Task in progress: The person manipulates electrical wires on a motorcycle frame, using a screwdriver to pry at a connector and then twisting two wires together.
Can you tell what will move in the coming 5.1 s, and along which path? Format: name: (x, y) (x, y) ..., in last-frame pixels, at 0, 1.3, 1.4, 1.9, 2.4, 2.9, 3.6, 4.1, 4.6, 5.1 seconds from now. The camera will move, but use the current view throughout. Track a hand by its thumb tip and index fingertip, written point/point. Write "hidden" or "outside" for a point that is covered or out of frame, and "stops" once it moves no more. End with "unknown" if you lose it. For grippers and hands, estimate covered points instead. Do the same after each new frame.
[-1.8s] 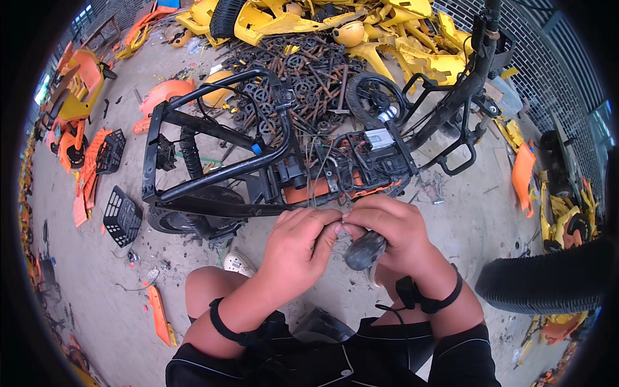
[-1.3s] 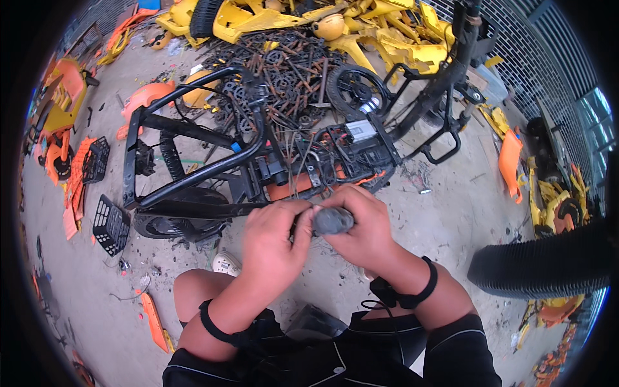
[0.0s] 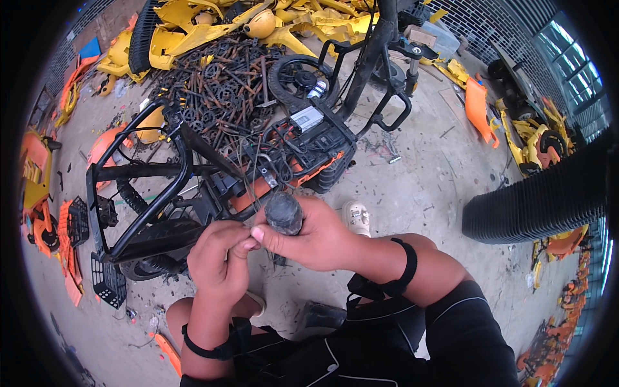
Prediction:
black-handled screwdriver: (283, 214) (265, 240) (266, 241) (280, 224) (277, 226) (267, 218) (257, 238) (258, 252) (261, 261) (265, 261)
small metal screw: (252, 235) (237, 225) (240, 226) (255, 217) hidden hidden (247, 216) hidden hidden hidden
left hand: (253, 235)/(245, 233) (234, 227)/(234, 222) (238, 228)/(237, 224) (256, 225)/(251, 217) (257, 222)/(250, 211) (245, 224)/(244, 207) (245, 226)/(243, 215) (240, 229)/(243, 223) (247, 240)/(245, 233) (249, 240)/(245, 233)
right hand: (256, 237)/(261, 231) (259, 241)/(245, 222) (263, 241)/(248, 224) (274, 225)/(262, 209) (276, 223)/(264, 207) (268, 224)/(260, 207) (258, 231)/(258, 219) (272, 238)/(257, 230) (269, 241)/(263, 238) (269, 241)/(264, 238)

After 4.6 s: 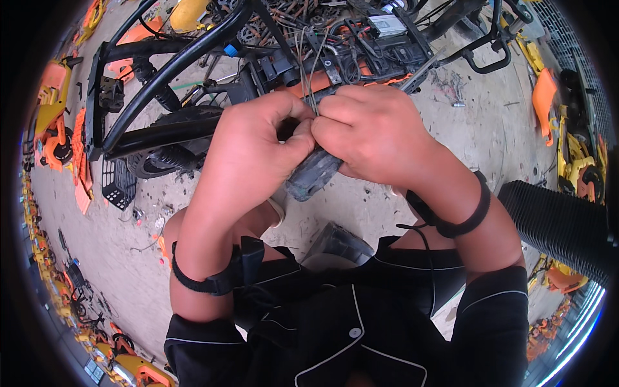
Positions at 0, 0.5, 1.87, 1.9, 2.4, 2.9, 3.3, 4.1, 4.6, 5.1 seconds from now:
black-handled screwdriver: (319, 168) (320, 172) (376, 77) (377, 78) (383, 75) (385, 74) (395, 75) (347, 122) (366, 67) (313, 199)
small metal screw: hidden hidden (329, 84) (329, 84) (329, 80) (327, 84) (327, 83) (315, 87) (265, 59) (249, 72)
left hand: (307, 134)/(304, 124) (308, 134)/(304, 125) (324, 99)/(322, 90) (323, 99)/(323, 89) (327, 90)/(331, 78) (330, 96)/(328, 80) (322, 92)/(329, 79) (312, 102)/(310, 90) (266, 67)/(259, 64) (224, 87)/(218, 81)
right hand: (336, 143)/(332, 135) (337, 142)/(333, 137) (350, 108)/(345, 77) (351, 107)/(345, 76) (350, 102)/(347, 69) (345, 98)/(342, 73) (342, 104)/(341, 75) (361, 129)/(327, 89) (339, 95)/(345, 77) (316, 205)/(316, 196)

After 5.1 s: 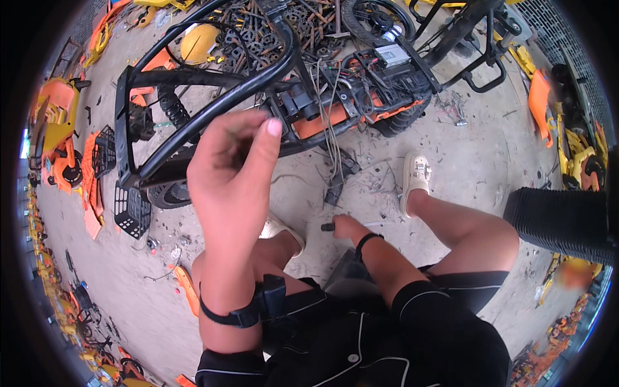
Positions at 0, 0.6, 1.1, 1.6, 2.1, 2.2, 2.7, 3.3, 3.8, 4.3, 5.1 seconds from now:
black-handled screwdriver: (334, 227) (345, 233) (345, 233) (345, 233) (345, 233) (345, 233) (345, 233) (345, 233) (345, 233) (358, 209) (533, 83)
dark cordless power drill: (339, 178) (346, 156) (352, 183) (357, 240) (414, 184) (429, 143) (432, 64) (434, 71) stops
small metal screw: (291, 112) (274, 126) (295, 112) hidden hidden hidden hidden (300, 109) (309, 129) hidden hidden
left hand: (274, 126)/(265, 120) (281, 133)/(269, 126) (298, 124)/(288, 116) (301, 118)/(294, 111) (291, 112)/(284, 106) (299, 109)/(292, 105) (318, 111)/(309, 104) (304, 119)/(294, 112) (313, 140)/(303, 128) (322, 115)/(313, 104) (389, 105)/(384, 106)
right hand: (335, 234)/(334, 224) (322, 190)/(338, 198) (352, 180)/(351, 189) (378, 231)/(371, 223) (437, 190)/(426, 169) (445, 158)/(441, 146) (417, 72)/(419, 86) (349, 223)/(351, 219) (334, 236)/(334, 233) (361, 220)/(350, 214) (536, 63)/(512, 53)

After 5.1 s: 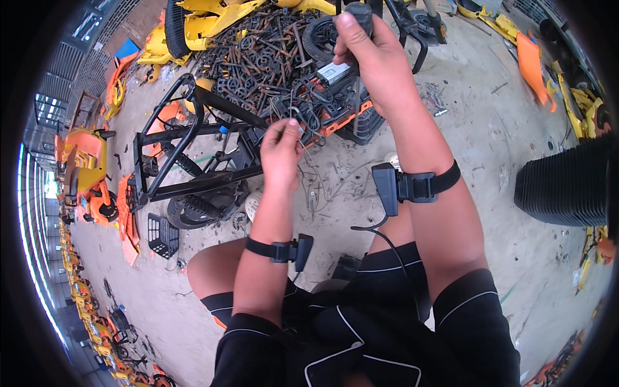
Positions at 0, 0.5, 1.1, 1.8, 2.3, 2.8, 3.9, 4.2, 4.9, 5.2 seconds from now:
black-handled screwdriver: (357, 39) (339, 48) (327, 69) (341, 90) (352, 90) (351, 90) (268, 71) (270, 71) (258, 70) (260, 73)
left hand: (292, 120)/(294, 122) (291, 125)/(295, 125) (269, 141)/(274, 141) (263, 143)/(265, 140) (266, 142)/(269, 139) (272, 141)/(275, 140) (304, 136)/(303, 134) stops
right hand: (342, 20)/(336, 27) (333, 29)/(332, 33) (365, 16)/(352, 15) (414, 25)/(379, 31) (435, 27)/(394, 30) (443, 27)/(391, 26) (284, 54)/(286, 53) (286, 55)/(288, 55) (258, 62)/(259, 55) (258, 63)/(259, 59)

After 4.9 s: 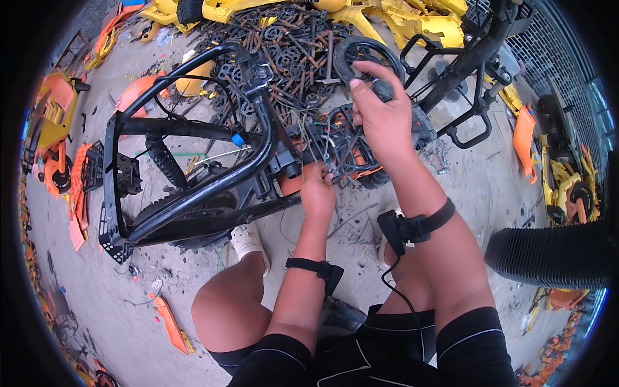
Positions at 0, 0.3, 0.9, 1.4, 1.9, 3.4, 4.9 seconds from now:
black-handled screwdriver: (372, 103) (372, 107) (387, 111) (383, 113) (384, 111) (380, 114) (385, 159)
right hand: (355, 82)/(356, 73) (355, 84)/(355, 78) (369, 95)/(364, 91) (368, 96)/(364, 91) (367, 93)/(363, 91) (362, 97)/(358, 97) (360, 147)/(360, 143)

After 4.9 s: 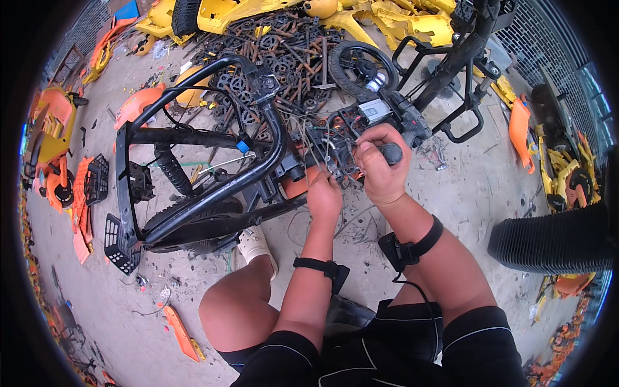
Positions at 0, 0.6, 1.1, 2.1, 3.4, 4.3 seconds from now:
black-handled screwdriver: (384, 157) (388, 157) (414, 139) (392, 124) stops
right hand: (361, 146)/(360, 143) (375, 131)/(375, 139) (394, 113)/(393, 119) (369, 109)/(368, 111) (367, 109)/(368, 112) (373, 111)/(372, 112)

